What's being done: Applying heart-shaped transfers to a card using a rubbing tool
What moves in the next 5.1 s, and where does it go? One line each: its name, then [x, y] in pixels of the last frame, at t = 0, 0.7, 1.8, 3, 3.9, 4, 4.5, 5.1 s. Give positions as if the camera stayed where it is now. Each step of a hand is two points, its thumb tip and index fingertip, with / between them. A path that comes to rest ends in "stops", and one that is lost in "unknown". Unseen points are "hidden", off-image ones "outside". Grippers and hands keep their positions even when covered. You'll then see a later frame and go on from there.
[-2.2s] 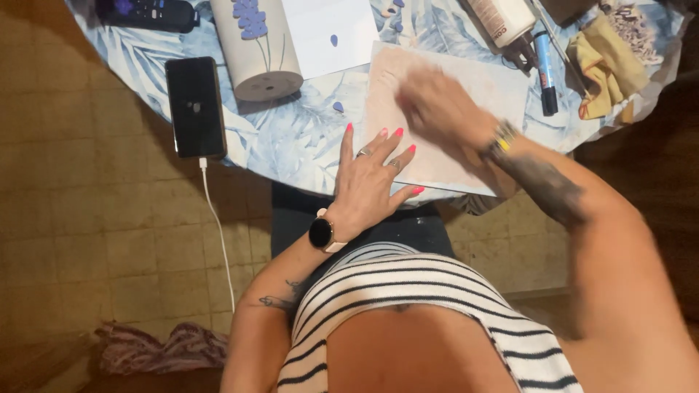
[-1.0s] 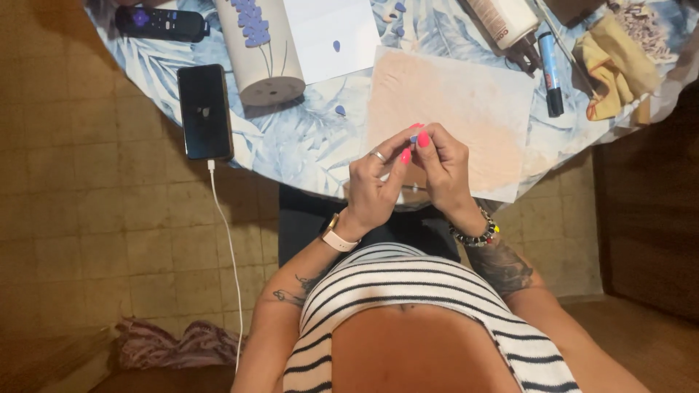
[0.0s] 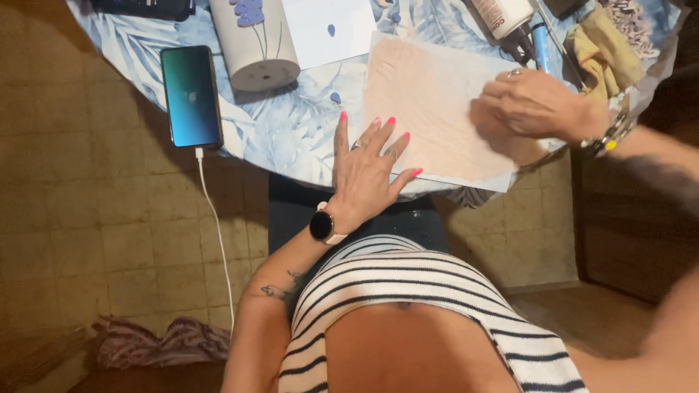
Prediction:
left hand: [418, 169]/[411, 133] [404, 127]/[424, 135] [402, 143]/[411, 129] [407, 155]/[411, 136] [406, 159]/[405, 141] [403, 158]/[402, 142] [419, 178]/[403, 137] [421, 183]/[401, 141]
right hand: [493, 116]/[490, 115] [421, 135]/[405, 145] [414, 148]/[396, 146] [415, 138]/[405, 154] [415, 143]/[408, 171] [416, 144]/[406, 170] [418, 140]/[416, 136] [415, 98]/[433, 97]

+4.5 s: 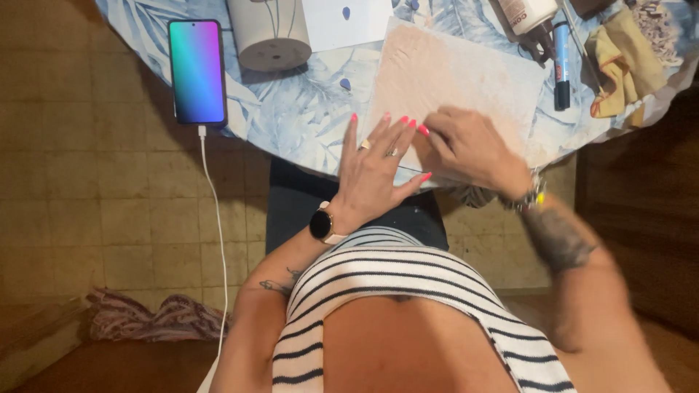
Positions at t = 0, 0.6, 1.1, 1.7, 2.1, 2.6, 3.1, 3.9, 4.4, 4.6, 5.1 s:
small purple petal piece: hidden hidden hidden hidden hidden hidden [449, 136] [434, 135] [423, 137] [425, 137] [429, 137]
left hand: [428, 172]/[415, 128] [428, 178]/[411, 133] [429, 171]/[427, 134] [430, 182]/[426, 139] [428, 187]/[423, 138] [437, 166]/[433, 126] [441, 151]/[447, 135] [427, 143]/[428, 138] [416, 144]/[416, 138] [417, 150]/[418, 138] [427, 173]/[423, 139]
right hand: [428, 133]/[426, 130] [428, 90]/[447, 91] [448, 120]/[457, 118] [431, 114]/[440, 110] [393, 82]/[409, 82] [479, 148]/[473, 142] [459, 139]/[454, 144] [442, 129]/[444, 142] [429, 133]/[432, 144] [431, 127]/[437, 132] [436, 106]/[448, 109]

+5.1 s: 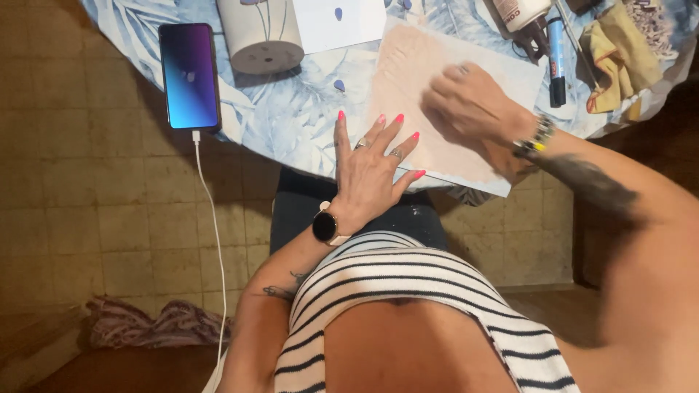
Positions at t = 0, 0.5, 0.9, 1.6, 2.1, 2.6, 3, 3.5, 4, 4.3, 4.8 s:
small purple petal piece: [422, 136] [425, 135] [417, 130] [415, 133] [419, 125] [401, 125] [370, 69] [337, 8] stops
left hand: [422, 171]/[417, 138] [439, 136]/[427, 139] [413, 143]/[419, 122] [411, 142]/[415, 126] [415, 145]/[418, 123] [395, 128]/[396, 118] [347, 88]/[343, 72] [344, 90]/[346, 78] stops
right hand: [429, 103]/[441, 107] [435, 138]/[430, 146] [424, 131]/[420, 148] [426, 129]/[423, 156] [423, 119]/[421, 138] [403, 119]/[407, 126] [361, 40]/[361, 35] outside [343, 2]/outside stops

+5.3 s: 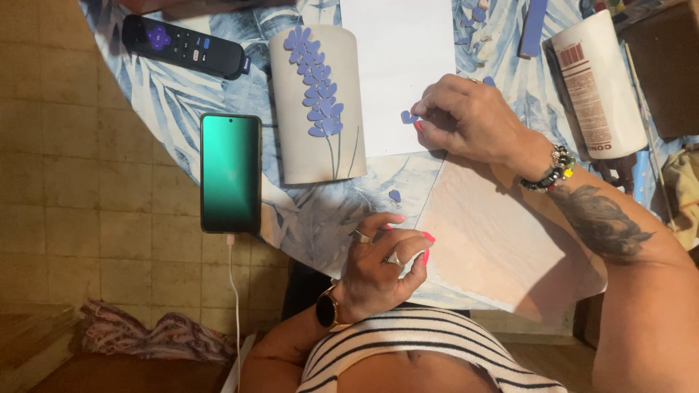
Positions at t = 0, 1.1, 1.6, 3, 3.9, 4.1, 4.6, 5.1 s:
small purple petal piece: hidden hidden hidden hidden [531, 333] [528, 332] [509, 324] [501, 328]
left hand: [415, 248]/[427, 244] [422, 334]/[459, 245] [348, 325]/[437, 228] [521, 312]/[536, 296] [537, 360]/[548, 351] [528, 355]/[540, 346] [509, 342]/[519, 341] [497, 331]/[505, 323]
right hand: [420, 124]/[418, 111] [423, 292]/[420, 260] [438, 271]/[437, 238] [498, 268]/[523, 246] [536, 321]/[538, 296] [533, 320]/[540, 298] [518, 313]/[509, 300] [501, 317]/[478, 323]

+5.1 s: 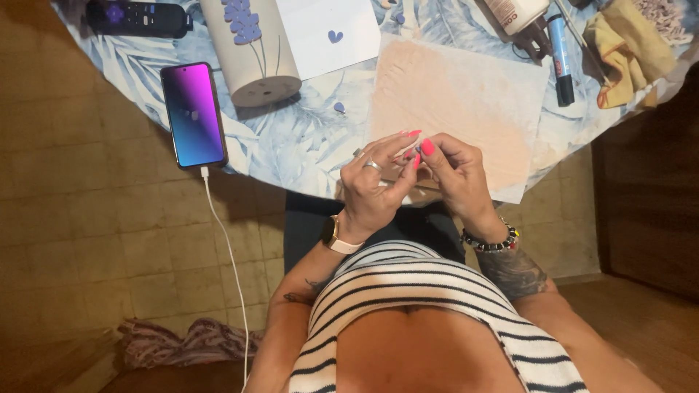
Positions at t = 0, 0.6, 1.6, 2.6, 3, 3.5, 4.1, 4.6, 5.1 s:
small purple petal piece: [418, 151] [412, 152] hidden [437, 150] [434, 150] [425, 153] [424, 152] hidden hidden
left hand: [417, 156]/[416, 140] [413, 159]/[411, 142] [419, 185]/[405, 153] [435, 164]/[443, 134] [428, 165]/[437, 136] [424, 160]/[429, 144] [419, 160]/[426, 141] [424, 181]/[417, 157] [424, 188]/[416, 155]
right hand: [413, 138]/[403, 158] [411, 141]/[404, 163] [446, 140]/[456, 147] [443, 145]/[432, 160] [441, 140]/[431, 155] [432, 144]/[427, 166] [429, 143]/[424, 166] [404, 75]/[420, 82] [433, 134]/[445, 134]

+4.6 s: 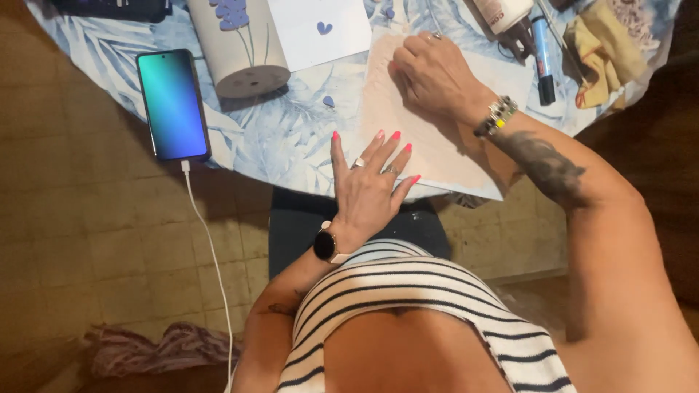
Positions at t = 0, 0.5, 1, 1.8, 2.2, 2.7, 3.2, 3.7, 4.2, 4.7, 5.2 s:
small purple petal piece: hidden hidden hidden [430, 144] [429, 143] [427, 141] [425, 140] [423, 144] [420, 157] [413, 160] hidden
left hand: [416, 174]/[410, 150] [416, 181]/[408, 148] [418, 186]/[407, 148] [428, 156]/[433, 134] [425, 172]/[416, 143] [423, 181]/[413, 143] [424, 154]/[430, 127] [423, 146]/[430, 132] [419, 165]/[426, 147] [414, 168]/[420, 149] [408, 172]/[407, 146]
right hand: [396, 66]/[412, 74] [424, 127]/[436, 128] [450, 151]/[456, 147] [437, 134]/[429, 151] [443, 128]/[454, 128] [416, 106]/[428, 110] [433, 134]/[415, 149] [429, 142]/[414, 159] [425, 146]/[410, 166] [418, 153]/[411, 174] [393, 69]/[411, 81]

